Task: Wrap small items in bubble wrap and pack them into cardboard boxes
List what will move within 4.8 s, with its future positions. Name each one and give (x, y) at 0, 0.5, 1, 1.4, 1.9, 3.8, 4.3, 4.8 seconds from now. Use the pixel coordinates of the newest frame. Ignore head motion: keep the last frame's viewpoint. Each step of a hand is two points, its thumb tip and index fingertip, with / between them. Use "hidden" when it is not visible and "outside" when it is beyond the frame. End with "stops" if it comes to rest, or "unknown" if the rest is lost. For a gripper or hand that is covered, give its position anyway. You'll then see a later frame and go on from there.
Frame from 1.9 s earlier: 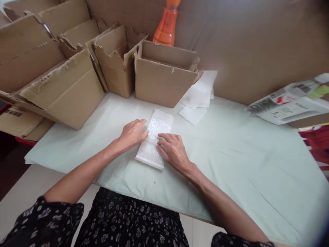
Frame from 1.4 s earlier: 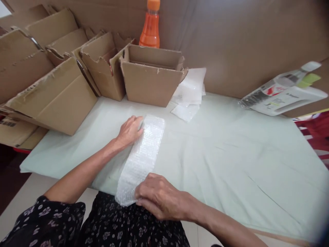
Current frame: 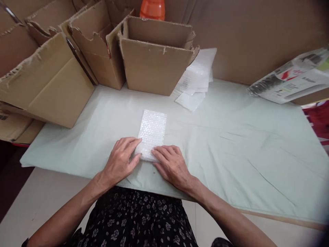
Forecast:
bubble wrap strip: (151, 136) (147, 140) (149, 149) (149, 148) (168, 140) hidden (181, 62) (177, 125)
cardboard box with white carton: (155, 58) (155, 58) (155, 58) (155, 58) (155, 58) (159, 51) (156, 62) (142, 117)
left hand: (138, 152)/(143, 141) (134, 149)/(138, 139) (136, 149)/(138, 139) (144, 154)/(137, 134) (153, 130)/(158, 107) (135, 68)/(133, 39) (133, 78)/(128, 65) (107, 141)/(101, 138)
right hand: (156, 161)/(151, 154) (153, 158)/(151, 149) (153, 160)/(150, 150) (154, 158)/(152, 150) (172, 137)/(170, 134) unknown

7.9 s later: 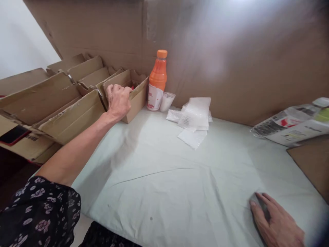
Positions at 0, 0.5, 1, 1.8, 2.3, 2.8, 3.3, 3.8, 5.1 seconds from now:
cardboard box with mixed snack packets: (127, 95) (104, 163) (121, 147) (154, 123) (161, 121) stops
bubble wrap strip: hidden hidden (197, 113) (203, 114) (251, 133) (221, 200) (166, 206) (144, 224) (148, 187)
left hand: (127, 98)/(131, 93) (56, 210)/(15, 194) (105, 166)/(101, 158) (139, 141)/(134, 132) (132, 152)/(130, 135) (164, 227)/(170, 223) (157, 216)/(158, 195) outside/(139, 222) (141, 200)/(147, 187)
right hand: (251, 202)/(247, 192) (213, 192)/(220, 173) (155, 184)/(160, 158) (211, 113)/(204, 109) (251, 142)/(240, 146) (225, 175)/(210, 167) (185, 171)/(177, 166) (184, 207)/(179, 189) (158, 211)/(151, 203)

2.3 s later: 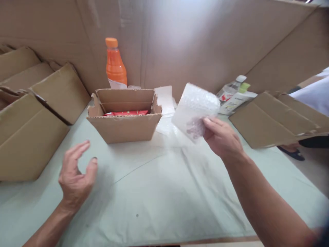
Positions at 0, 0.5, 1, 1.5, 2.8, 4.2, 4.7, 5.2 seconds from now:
bubble wrap strip: (195, 111) (167, 183) (127, 207) (115, 230) (116, 189) (137, 164) (133, 90) (113, 113)
left hand: (100, 157)/(91, 140) (145, 216)/(150, 210) (138, 209)/(137, 189) outside/(124, 222) (121, 201)/(124, 186) (115, 150)/(111, 127) (104, 135)/(107, 115) (101, 133)/(91, 112)
right hand: (199, 119)/(193, 123) (178, 155)/(169, 150) (150, 161)/(146, 157) (162, 189)/(156, 175) (140, 203)/(133, 198) (155, 173)/(150, 171) (142, 97)/(145, 96) (133, 116)/(131, 119)

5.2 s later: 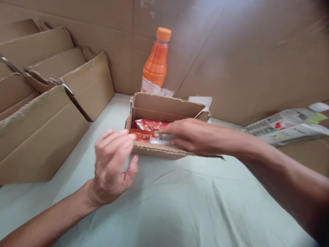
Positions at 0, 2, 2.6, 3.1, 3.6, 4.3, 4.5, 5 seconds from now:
cardboard box with mixed snack packets: (167, 129) outside outside hidden hidden outside stops
cardboard box with red snack bags: (36, 134) (36, 134) (36, 134) (36, 134) outside (140, 171) (130, 170) (141, 129)
left hand: (131, 154)/(134, 136) (171, 232)/(164, 203) unknown
right hand: (173, 137)/(168, 139) outside outside (207, 237)/(204, 221) outside/(150, 242) (170, 233)/(175, 205) (166, 225)/(170, 195) (182, 165)/(176, 148)

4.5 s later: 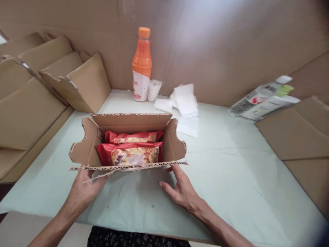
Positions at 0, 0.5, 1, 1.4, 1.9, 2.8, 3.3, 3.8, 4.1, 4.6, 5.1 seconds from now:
cardboard box with red snack bags: (131, 145) (137, 115) (138, 113) (147, 111) (147, 111) (147, 111) (147, 111) (147, 111) (147, 111) (147, 111) (150, 108)
bubble wrap sheet: (186, 99) (186, 99) (187, 96) (217, 130) (158, 167) (149, 154) (148, 152) (147, 159) (147, 171) (148, 174) (198, 94)
left hand: (109, 169)/(102, 162) (128, 132)/(119, 125) (127, 134)/(120, 125) (132, 141)/(118, 118) (151, 198)/(143, 175) (139, 187)/(131, 164) (139, 169)/(146, 164) (140, 169)/(143, 160) (138, 175)/(143, 166) (138, 171)/(144, 162) (125, 119)/(133, 107)
right hand: (163, 181)/(165, 161) (174, 141)/(168, 127) (180, 98)/(176, 98) (236, 125)/(231, 124) (164, 141)/(162, 141) (157, 161)/(157, 161) (156, 172)/(154, 163) (157, 174)/(151, 171) (155, 174)/(150, 169) (155, 175)/(151, 169) (198, 104)/(199, 97)

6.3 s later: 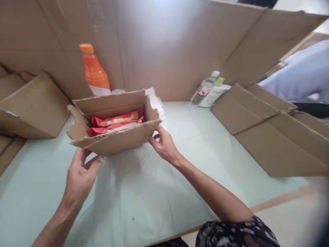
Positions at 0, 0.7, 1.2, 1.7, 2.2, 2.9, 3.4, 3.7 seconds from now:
cardboard box with red snack bags: (116, 125) (210, 153) (226, 138) (238, 113) (234, 113) (193, 118) stops
cardboard box with purple-white packs: (33, 106) (33, 106) (33, 106) (33, 106) (33, 106) (33, 106) (30, 104) (59, 130)
left hand: (104, 154)/(97, 142) (171, 162)/(165, 147) (180, 164)/(176, 144) (179, 170)/(185, 162) (179, 170)/(185, 162) (122, 205)/(134, 193) (18, 106)/(6, 85) (10, 159)/(2, 134)

